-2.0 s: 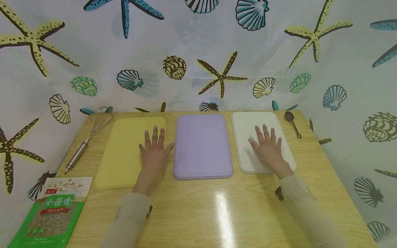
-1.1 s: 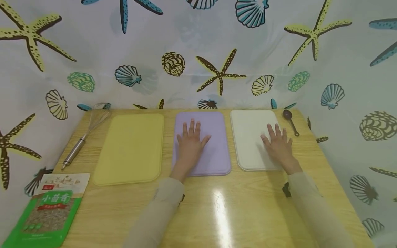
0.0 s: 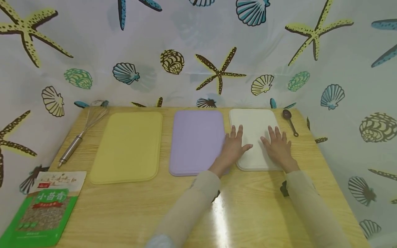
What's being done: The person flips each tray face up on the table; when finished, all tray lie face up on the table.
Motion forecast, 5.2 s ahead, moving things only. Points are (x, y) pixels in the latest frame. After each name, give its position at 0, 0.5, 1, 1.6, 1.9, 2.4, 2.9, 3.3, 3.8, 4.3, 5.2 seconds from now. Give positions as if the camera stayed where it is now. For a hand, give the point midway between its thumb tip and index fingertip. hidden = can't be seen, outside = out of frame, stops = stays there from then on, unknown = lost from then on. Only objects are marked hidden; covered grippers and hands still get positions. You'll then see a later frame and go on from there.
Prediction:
white plastic tray: (259, 138) (259, 138) (259, 138) (259, 138) (260, 138) (262, 136) (262, 134) (263, 132) (261, 129) (261, 127) (259, 123)
left hand: (231, 134) (229, 133) (229, 139) (226, 144) (226, 143) (224, 143) (225, 141) (225, 140) (228, 144) (235, 145) (252, 134)
right hand: (249, 131) (256, 130) (256, 134) (260, 132) (261, 133) (267, 131) (269, 127) (268, 123) (265, 117) (260, 113) (249, 107)

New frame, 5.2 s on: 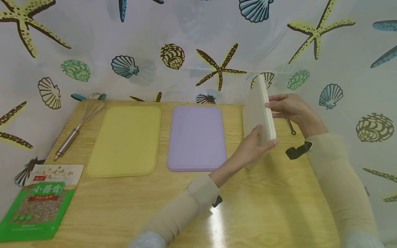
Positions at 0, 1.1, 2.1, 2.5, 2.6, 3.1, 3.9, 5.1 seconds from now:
white plastic tray: (258, 121) (248, 121) (244, 124) (244, 124) (244, 124) (244, 125) (246, 131) (259, 136)
left hand: (251, 131) (239, 122) (232, 126) (230, 125) (230, 125) (225, 126) (218, 132) (219, 145)
right hand: (249, 104) (231, 103) (224, 106) (223, 106) (223, 106) (241, 128) (246, 141) (265, 137)

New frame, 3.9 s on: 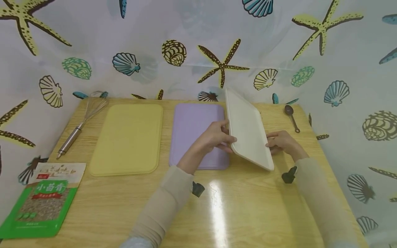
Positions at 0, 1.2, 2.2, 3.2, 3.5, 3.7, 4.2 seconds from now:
white plastic tray: (248, 130) (261, 134) (265, 134) stops
left hand: (219, 130) (221, 143) (224, 142) (224, 143) (210, 134) (191, 130) (170, 131)
right hand: (248, 139) (267, 135) (270, 134) (272, 134) (269, 129) (262, 127) (227, 125)

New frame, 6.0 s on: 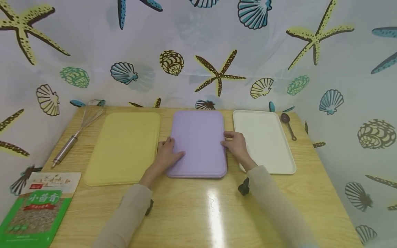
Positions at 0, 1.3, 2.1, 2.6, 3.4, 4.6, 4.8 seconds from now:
purple plastic tray: (197, 143) (204, 138) (209, 135) (211, 133) (203, 132) (194, 135) (193, 136)
left hand: (170, 143) (182, 161) (187, 162) (193, 161) (192, 136) (175, 138) (169, 138)
right hand: (210, 136) (212, 121) (214, 114) (211, 108) (194, 106) (197, 122) (205, 135)

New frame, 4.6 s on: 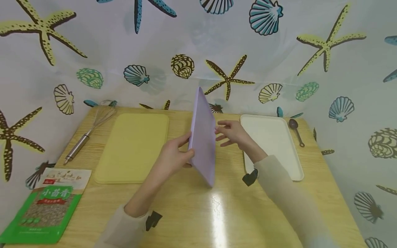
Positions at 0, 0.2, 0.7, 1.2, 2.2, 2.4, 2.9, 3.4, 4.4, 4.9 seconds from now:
purple plastic tray: (203, 136) (202, 138) (201, 142) (202, 144) (207, 143) (206, 143) (206, 141) (207, 142) stops
left hand: (184, 139) (178, 139) (171, 141) (166, 143) (170, 149) (170, 148) (170, 147) (171, 147) (171, 147) (135, 146)
right hand: (205, 125) (212, 138) (212, 147) (214, 146) (220, 140) (220, 140) (220, 140) (220, 141) (223, 140) (210, 138)

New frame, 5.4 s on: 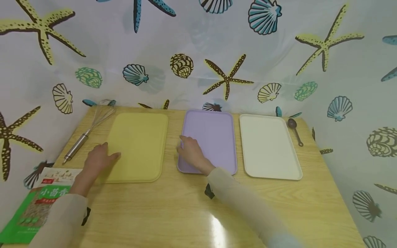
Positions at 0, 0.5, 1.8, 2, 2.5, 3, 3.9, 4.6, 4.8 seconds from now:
yellow plastic tray: (133, 147) (133, 147) (134, 147) (133, 147) (134, 147) (137, 146) (140, 143) (142, 140) (142, 138)
left hand: (112, 146) (112, 147) (112, 147) (112, 147) (112, 146) (114, 147) (116, 168) (121, 170) (123, 169)
right hand: (172, 139) (159, 141) (154, 145) (154, 146) (156, 144) (156, 139) (152, 130) (151, 120) (150, 119)

